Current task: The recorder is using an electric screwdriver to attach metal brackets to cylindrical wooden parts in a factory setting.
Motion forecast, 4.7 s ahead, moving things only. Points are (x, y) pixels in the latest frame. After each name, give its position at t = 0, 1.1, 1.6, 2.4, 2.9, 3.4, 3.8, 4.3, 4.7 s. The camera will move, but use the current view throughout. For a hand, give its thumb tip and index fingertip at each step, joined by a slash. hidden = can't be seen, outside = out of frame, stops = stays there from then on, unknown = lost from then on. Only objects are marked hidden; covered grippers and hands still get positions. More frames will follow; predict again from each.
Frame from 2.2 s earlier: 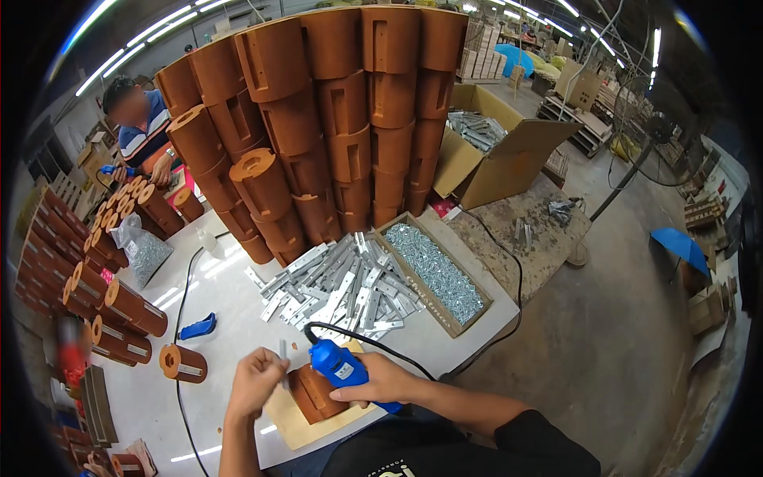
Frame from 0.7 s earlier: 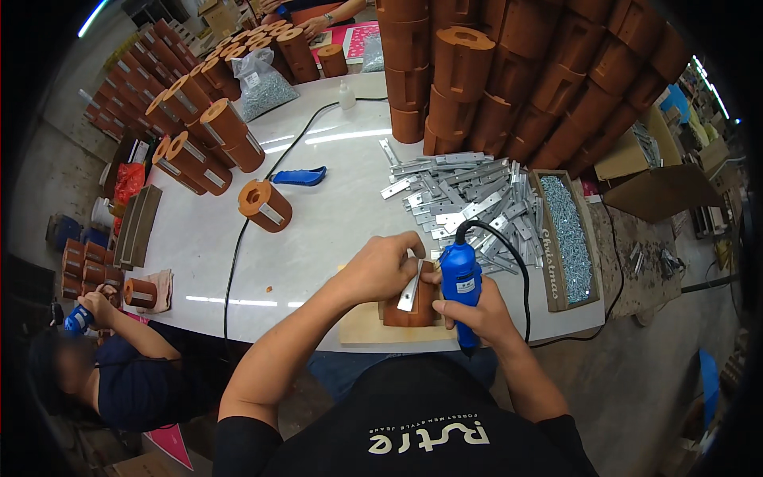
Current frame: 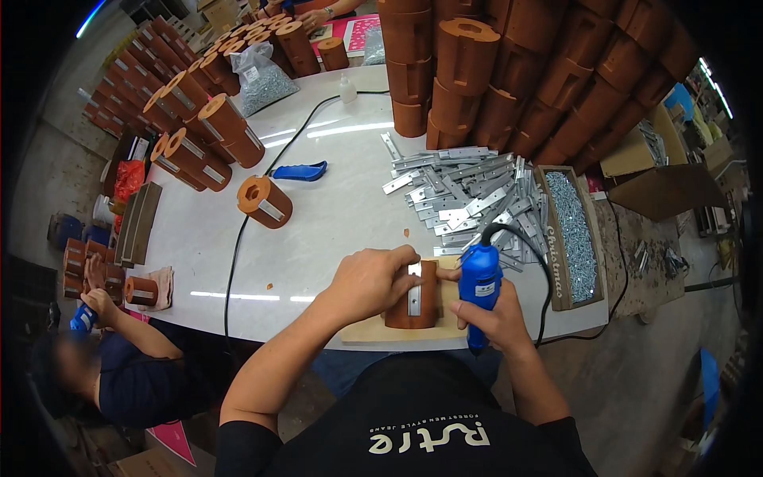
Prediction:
blue electric screwdriver: (479, 290) (522, 249) (530, 246) (525, 251) (539, 254) (528, 264) (516, 272) (505, 302) (491, 312)
left hand: (418, 280)/(411, 258) (342, 253)/(371, 302) (390, 292)/(416, 284) (396, 291)/(410, 314) (411, 307)/(394, 259) (431, 338)/(412, 253) (428, 332)/(412, 256) (430, 325)/(412, 256) (426, 322)/(413, 256)
right hand: (454, 306)/(453, 277) (584, 208)/(565, 204) (594, 208)/(574, 203) (585, 207)/(564, 198) (563, 224)/(559, 192) (486, 260)/(511, 220) (462, 270)/(491, 229) (429, 302)/(457, 253) (408, 315)/(420, 276)

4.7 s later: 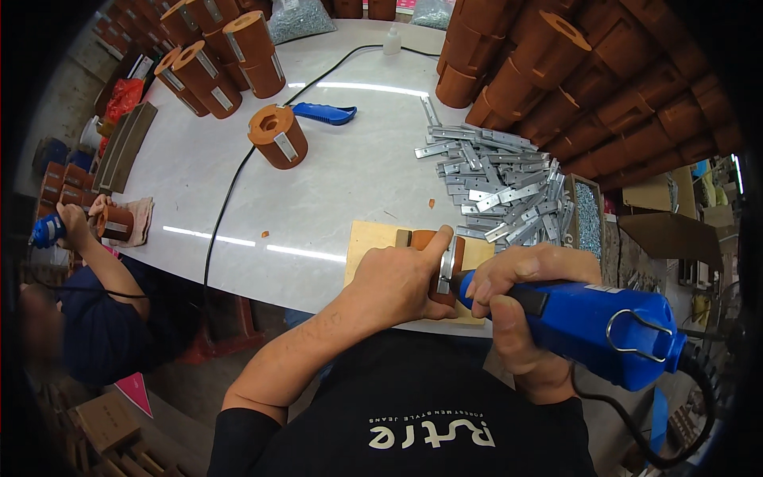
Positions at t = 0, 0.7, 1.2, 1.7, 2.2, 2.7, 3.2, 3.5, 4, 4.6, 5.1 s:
blue electric screwdriver: (575, 320) (552, 312) (574, 277) (576, 275) (562, 273) (568, 262) (574, 272) (580, 283) (582, 286) (606, 271) (584, 232)
left hand: (442, 305)/(443, 232) (450, 312)/(446, 235) (446, 306)/(444, 233) (441, 308)/(437, 233) (444, 310)/(439, 234) (343, 291)/(353, 278) (397, 271)/(413, 272) (402, 271)/(424, 280) (408, 275)/(428, 302) (412, 244)/(432, 247) (450, 259)/(447, 238)
right hand: (476, 306)/(507, 266) (494, 310)/(535, 265) (528, 263)/(560, 230) (493, 274)/(534, 223) (478, 268)/(510, 227) (616, 233)/(607, 221) (621, 251)/(610, 225) (616, 276)/(612, 237) (625, 281)/(621, 240) (647, 267)/(646, 224) (602, 215)/(598, 186)

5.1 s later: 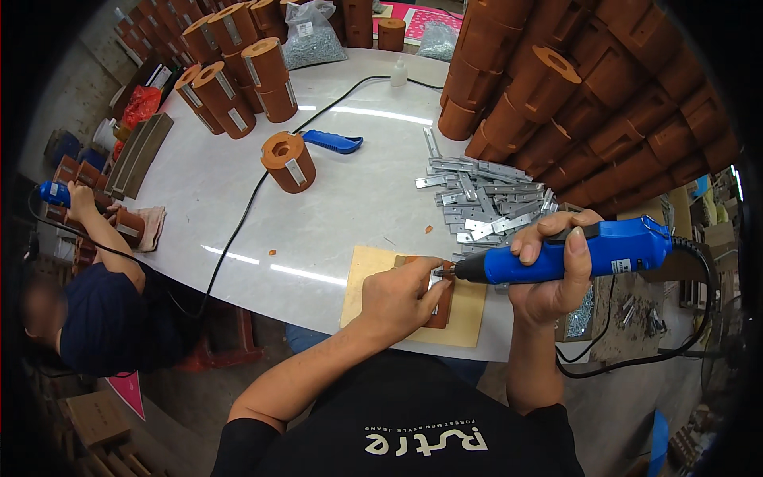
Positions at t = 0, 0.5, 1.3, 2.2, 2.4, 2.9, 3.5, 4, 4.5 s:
blue electric screwdriver: (563, 256) (560, 255) (561, 261) (565, 251) (563, 241) (557, 239) stops
right hand: (580, 240)/(577, 213) (571, 238)/(580, 211) (556, 248)/(571, 220) (568, 231)/(578, 206) (577, 218)/(578, 201) (565, 217)/(571, 196) (559, 222)/(566, 200) (534, 228)/(544, 202) (543, 226)/(554, 201)

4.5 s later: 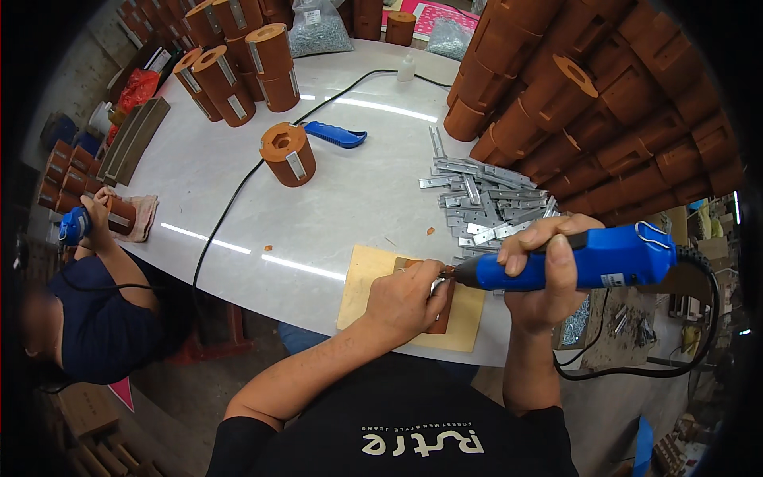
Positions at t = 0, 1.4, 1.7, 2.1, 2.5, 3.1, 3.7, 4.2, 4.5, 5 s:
blue electric screwdriver: (566, 261) (578, 260) (578, 255) (581, 260) (577, 259) (576, 266) (565, 284) (548, 278) (562, 282) (573, 300)
brown wooden cylinder: (438, 303) (440, 297) (440, 297) (440, 297) (440, 297) (440, 300) (440, 303) (435, 303) (427, 296) (436, 287)
left hand: (445, 285)/(441, 271) (412, 274)/(409, 270) (438, 286)/(433, 279) (439, 287)/(432, 283) (441, 287)/(436, 283) (443, 289)/(444, 275) (439, 283)/(437, 279) (444, 292)/(441, 256) (430, 328)/(415, 237) (433, 335)/(452, 264)
right hand: (556, 244)/(568, 219) (594, 244)/(596, 221) (593, 239)/(595, 217) (604, 243)/(598, 219) (596, 240)/(591, 218) (543, 248)/(560, 226) (479, 266)/(507, 242) (463, 265)/(492, 242) (498, 285)/(523, 249) (579, 285)/(586, 268)

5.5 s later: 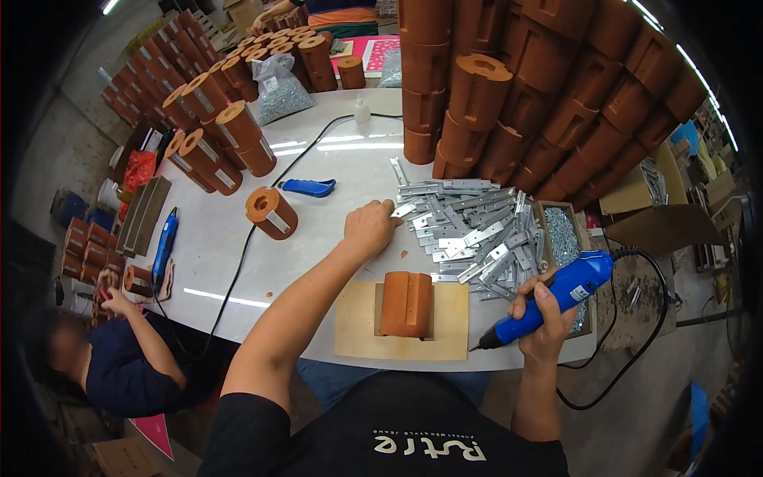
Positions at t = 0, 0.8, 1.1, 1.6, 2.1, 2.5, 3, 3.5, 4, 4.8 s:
blue electric screwdriver: (546, 302) (479, 306) (453, 315) (480, 307) (539, 285) (542, 294) (530, 291) (533, 288) (534, 285) (527, 271)
flat metal bracket: (404, 211) (419, 266) (413, 270) (416, 297) stops
left hand: (400, 221)/(387, 211) (429, 243)/(417, 249) (424, 253)/(412, 246) (402, 275)/(400, 258) (401, 312)/(410, 305) (411, 324)/(420, 318) (411, 321)/(419, 316) (413, 327)/(422, 323) (413, 330)/(418, 331) (417, 331)/(420, 313)
right hand: (540, 286)/(547, 273) (449, 317)/(452, 300) (432, 330)/(439, 308) (459, 304)/(465, 289) (585, 248)/(571, 230) (594, 255)/(579, 234) (577, 260)/(565, 232) (585, 254)/(572, 234) (589, 251)/(574, 230) (567, 237)/(554, 222)

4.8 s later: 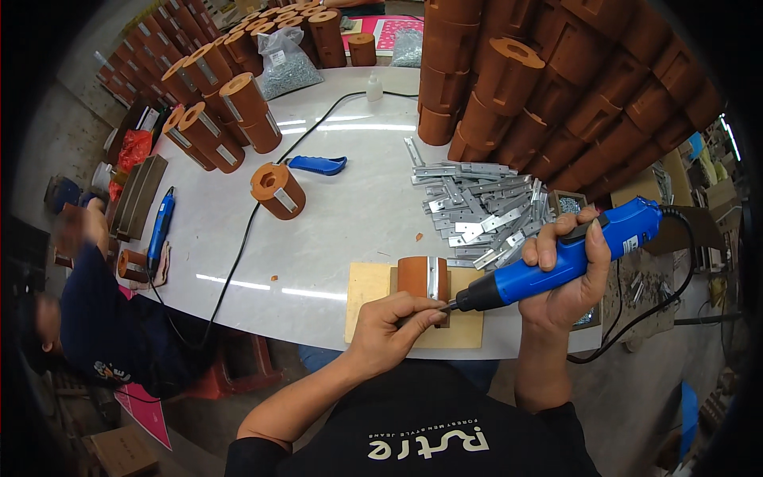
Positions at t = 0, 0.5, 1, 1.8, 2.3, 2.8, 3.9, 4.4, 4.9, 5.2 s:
blue electric screwdriver: (558, 261) (571, 268) (564, 264) (553, 250) (563, 256) (571, 257) (547, 244) (542, 245) (532, 241) (546, 243)
brown wooden cylinder: (422, 285) (426, 292) (424, 291) (427, 294) stops
flat metal bracket: (433, 280) (433, 284) (430, 285) (433, 288) (434, 287) (434, 297) (431, 292) stops
left hand: (438, 319)/(440, 300) (434, 334)/(424, 250) (434, 333)/(424, 254) (436, 307)/(430, 265) (435, 291)/(437, 287) (439, 286)/(435, 280) (439, 285)/(435, 274) (437, 286)/(436, 271) (437, 287)/(437, 262) (426, 287)/(428, 259)
right hand: (598, 230)/(586, 214) (591, 252)/(587, 227) (581, 249)/(579, 224) (598, 221)/(589, 211) (600, 231)/(593, 214) (581, 239)/(583, 216) (510, 226)/(532, 206) (489, 235)/(510, 213) (464, 241)/(485, 216) (500, 252)/(513, 214)

